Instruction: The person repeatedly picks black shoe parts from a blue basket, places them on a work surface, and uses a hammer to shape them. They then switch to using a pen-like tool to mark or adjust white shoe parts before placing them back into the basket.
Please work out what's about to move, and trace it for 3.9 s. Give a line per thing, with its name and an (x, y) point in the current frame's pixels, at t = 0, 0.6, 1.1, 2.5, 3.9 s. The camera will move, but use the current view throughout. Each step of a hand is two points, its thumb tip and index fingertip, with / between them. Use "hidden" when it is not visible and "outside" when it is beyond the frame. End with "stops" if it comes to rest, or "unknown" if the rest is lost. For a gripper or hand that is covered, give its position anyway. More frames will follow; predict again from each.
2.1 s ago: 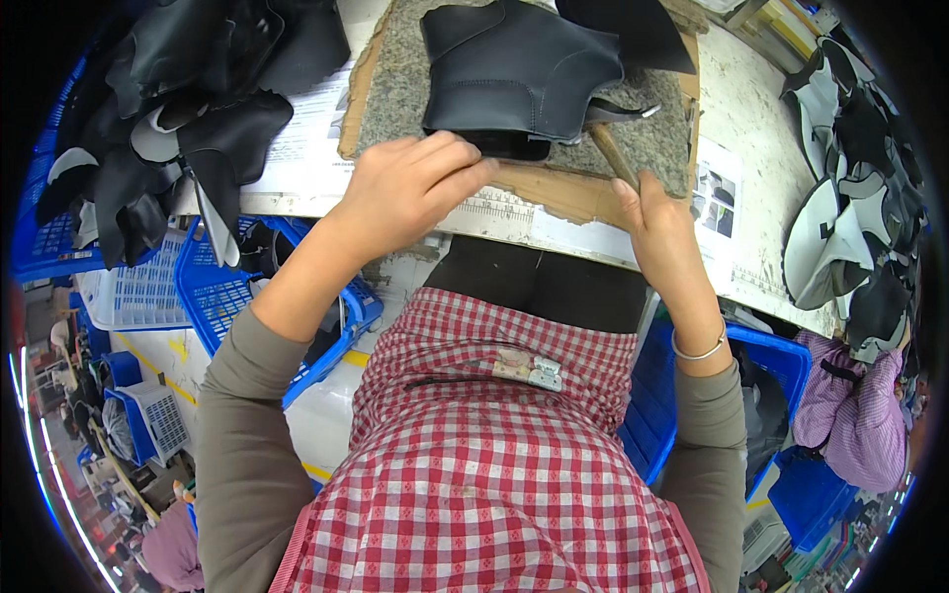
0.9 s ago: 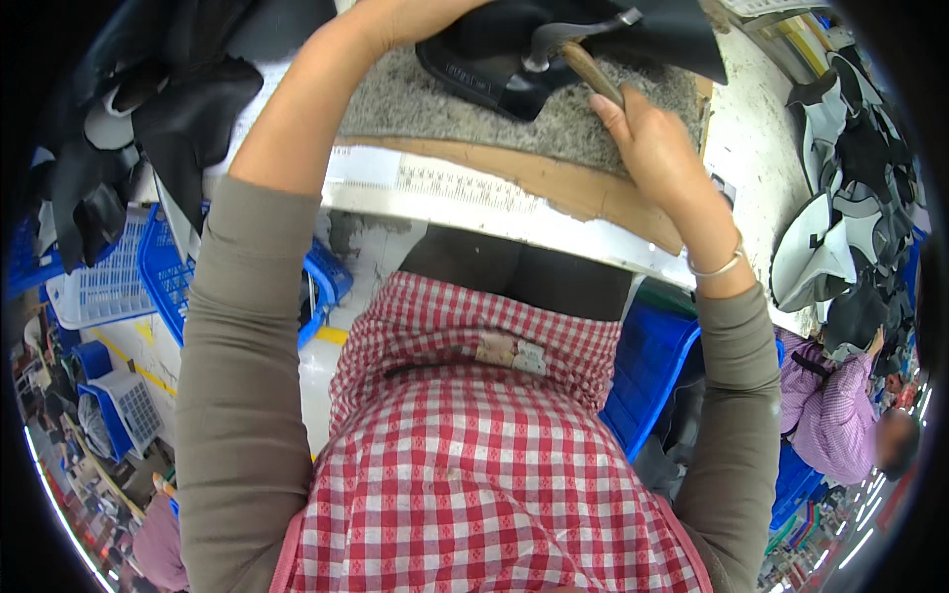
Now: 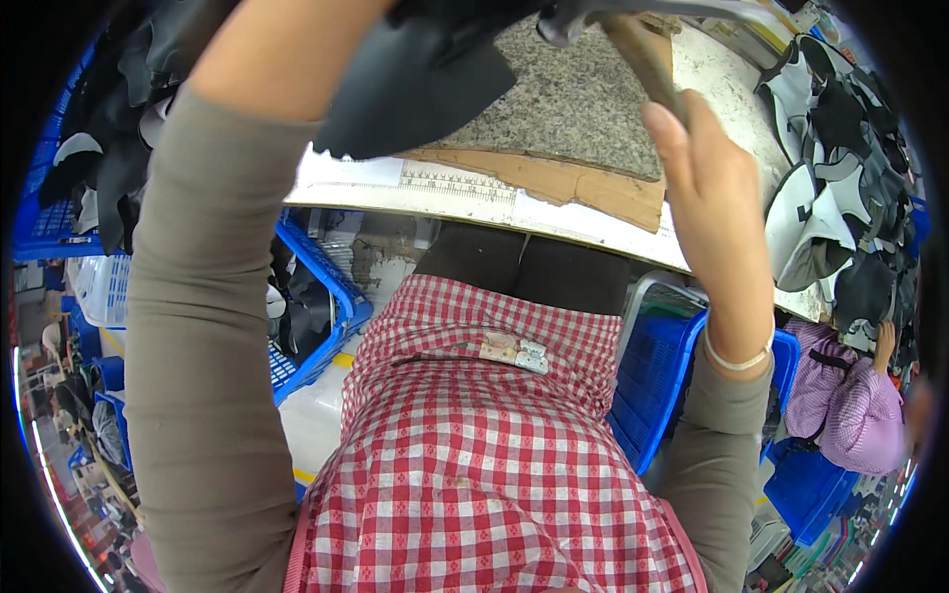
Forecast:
claw hammer with wooden handle: (647, 62) (611, 150) (600, 161) (564, 56) (605, 187)
black leather shoe upper: (470, 61) (440, 62) (464, 91) (446, 97) (288, 316)
right hand: (640, 125)/(662, 136) (615, 176)/(631, 190) (605, 194)/(623, 206) (550, 97)/(584, 113) (601, 217)/(613, 239)

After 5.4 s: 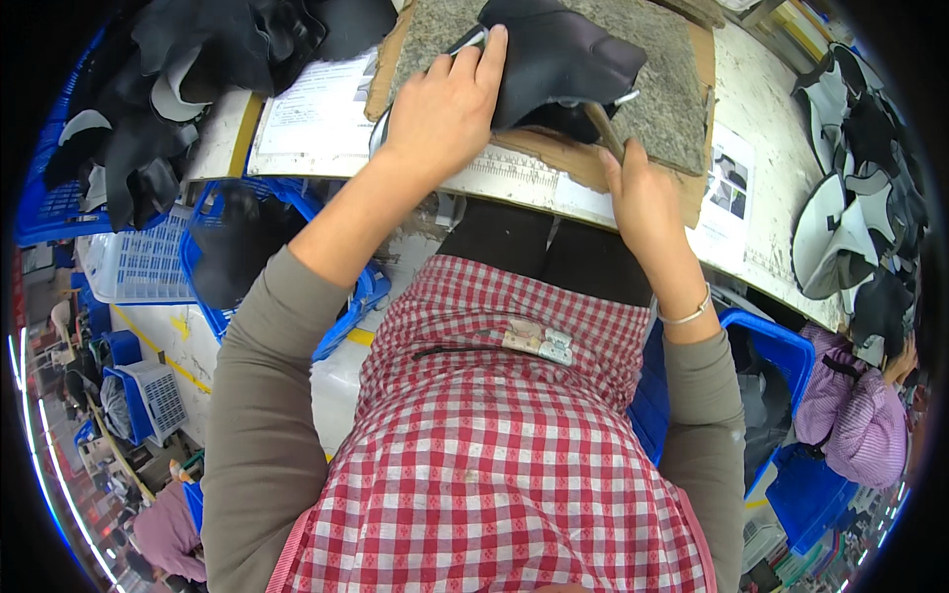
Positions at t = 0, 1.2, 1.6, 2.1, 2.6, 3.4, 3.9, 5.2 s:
claw hammer with wooden handle: (605, 129) (597, 102) (634, 130) (644, 91) (652, 176) (663, 186) (632, 136) (633, 90)
black leather shoe upper: (541, 71) (532, 62) (614, 70) (604, 59) (357, 112) hidden hidden hidden
black leather shoe upper: hidden hidden hidden hidden hidden (196, 50) (612, 59) (582, 27)
left hand: (485, 97)/(504, 32) (497, 30)/(517, 3) (564, 89)/(610, 37) (544, 28)/(575, 7) (265, 164)/(277, 113) (173, 56)/(177, 51) (556, 47)/(604, 33) (520, 25)/outside
right hand: (601, 150)/(626, 155) (607, 135)/(632, 144) (636, 158)/(655, 176) (642, 120)/(670, 136) (657, 195)/(659, 199) (646, 215)/(644, 208) (630, 160)/(647, 170) (637, 113)/(655, 133)

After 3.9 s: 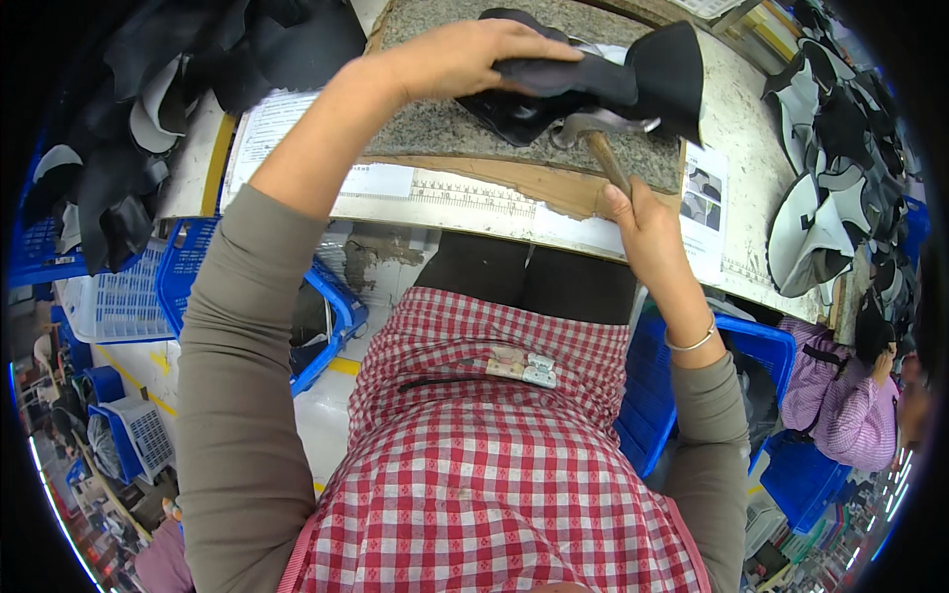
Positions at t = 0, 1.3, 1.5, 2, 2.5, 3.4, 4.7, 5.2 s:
claw hammer with wooden handle: (607, 159) (606, 111) (609, 144) (601, 145) (590, 133) (552, 114) (588, 198) (642, 117)
black leather shoe upper: (586, 82) (555, 50) (557, 31) (493, 81) (525, 82) (485, 90) hidden hidden
black leather shoe upper: hidden hidden hidden hidden hidden hidden outside (509, 69)
left hand: (529, 72)/(578, 55) (491, 49)/(471, 10) (478, 11)/(460, 2) (597, 97)/(599, 47) (477, 86)/(534, 43) (482, 94)/(476, 31) outside (478, 63)/(481, 25)
right hand: (605, 185)/(622, 191) (611, 135)/(629, 152) (615, 174)/(618, 186) (605, 171)/(627, 179) (593, 158)/(617, 166) (551, 137)/(576, 147) (591, 229)/(603, 236) (635, 156)/(652, 168)

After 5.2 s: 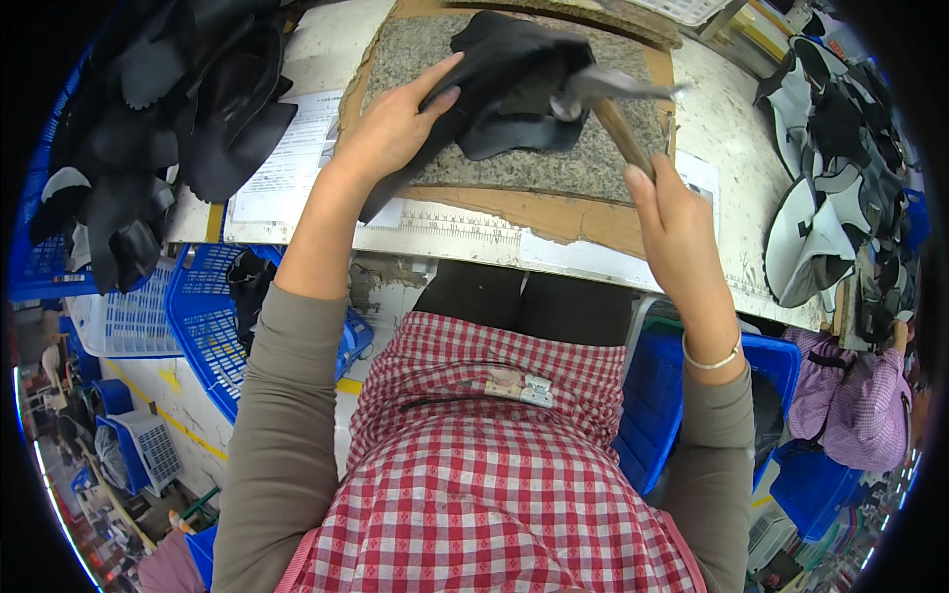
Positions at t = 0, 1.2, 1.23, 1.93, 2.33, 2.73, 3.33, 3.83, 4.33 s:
claw hammer with wooden handle: (623, 136) (561, 119) (571, 119) (587, 151) (608, 131) (596, 204) (712, 354) (729, 435) (647, 341)
black leather shoe upper: (489, 96) (469, 92) (476, 88) (586, 100) (576, 92) (409, 132) hidden hidden hidden
left hand: (459, 92)/(461, 53) (475, 39)/outside (479, 17)/outside (528, 88)/(578, 54) (510, 86)/(560, 55) (307, 222)/(334, 148) (339, 335)/(321, 312) (259, 119)/(225, 92) (254, 102)/(230, 81)
right hand: (616, 177)/(636, 187) (573, 168)/(603, 177) (588, 172)/(614, 183) (588, 170)/(622, 180) (611, 162)/(636, 168) (597, 240)/(607, 236) (698, 385)/(717, 379) (697, 438)/(680, 453) (606, 352)/(605, 359)

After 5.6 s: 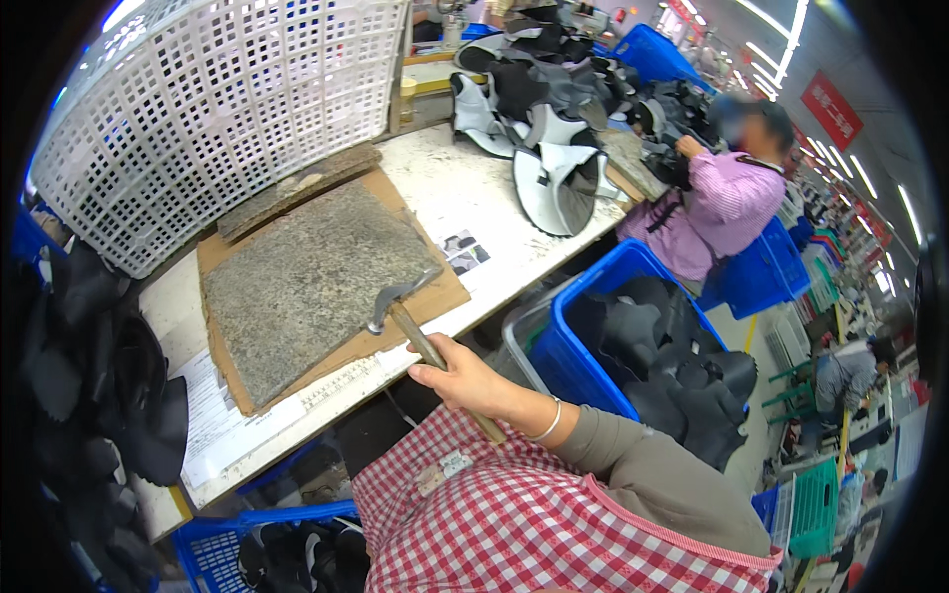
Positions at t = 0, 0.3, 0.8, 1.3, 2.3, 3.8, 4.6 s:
claw hammer with wooden handle: (417, 335) (378, 304) (351, 280) (348, 287) (359, 264) (319, 255) (315, 254)
black leather shoe upper: hidden hidden hidden hidden hidden (129, 383) (254, 276)
left hand: (249, 452)/(215, 434) (291, 467)/(255, 454) (170, 378)/(144, 373) (335, 450)/(303, 444) (358, 440)/(313, 431) (95, 380)/(87, 358) (236, 321)/(253, 264)
right hand: (411, 369)/(411, 352) (392, 332)/(388, 299) (363, 310)/(356, 285) (354, 311)/(351, 276) (371, 282)/(364, 264) (345, 274)/(342, 259) (335, 273)/(335, 260)

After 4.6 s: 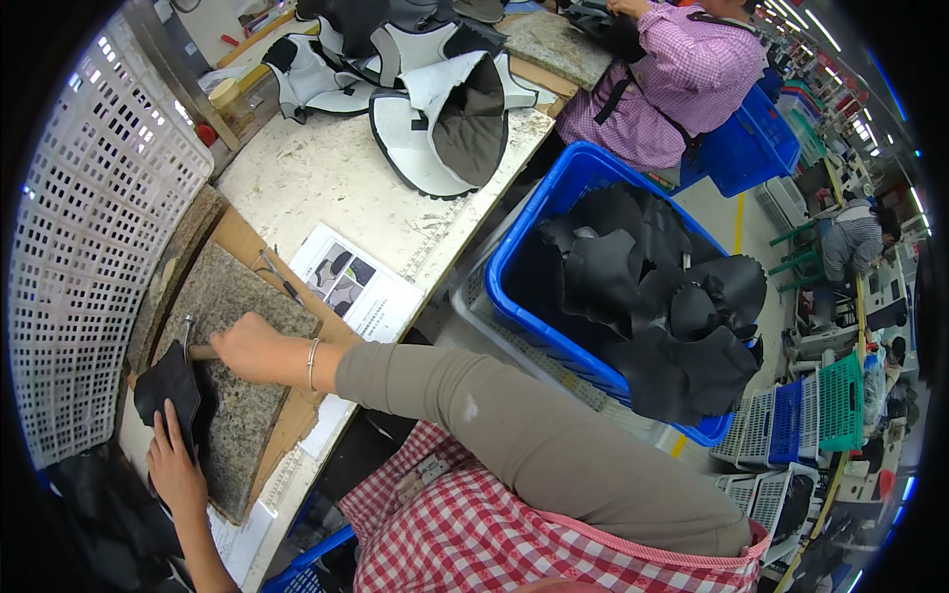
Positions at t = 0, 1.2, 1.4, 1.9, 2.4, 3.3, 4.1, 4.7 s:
claw hammer with wooden handle: (208, 351) (235, 317) (229, 273) (221, 405) (216, 394) (252, 381) (245, 331) (300, 394)
black leather shoe upper: (173, 408) (190, 437) (203, 436) (216, 434) (213, 440) (179, 403) (220, 327) (217, 489)
left hand: (185, 452)/(164, 404) (194, 484)/(168, 449) (204, 452)/(182, 431) (200, 435)/(186, 414) (197, 437)/(183, 417) (169, 397)/(140, 357) (200, 352)/(194, 322) (261, 549)/(223, 523)
right hand: (235, 358)/(229, 344) (262, 330)/(259, 305) (252, 306)/(240, 295) (230, 403)/(243, 380) (241, 416)/(244, 391) (277, 403)/(297, 383) (271, 347)/(282, 324) (324, 408)/(348, 401)

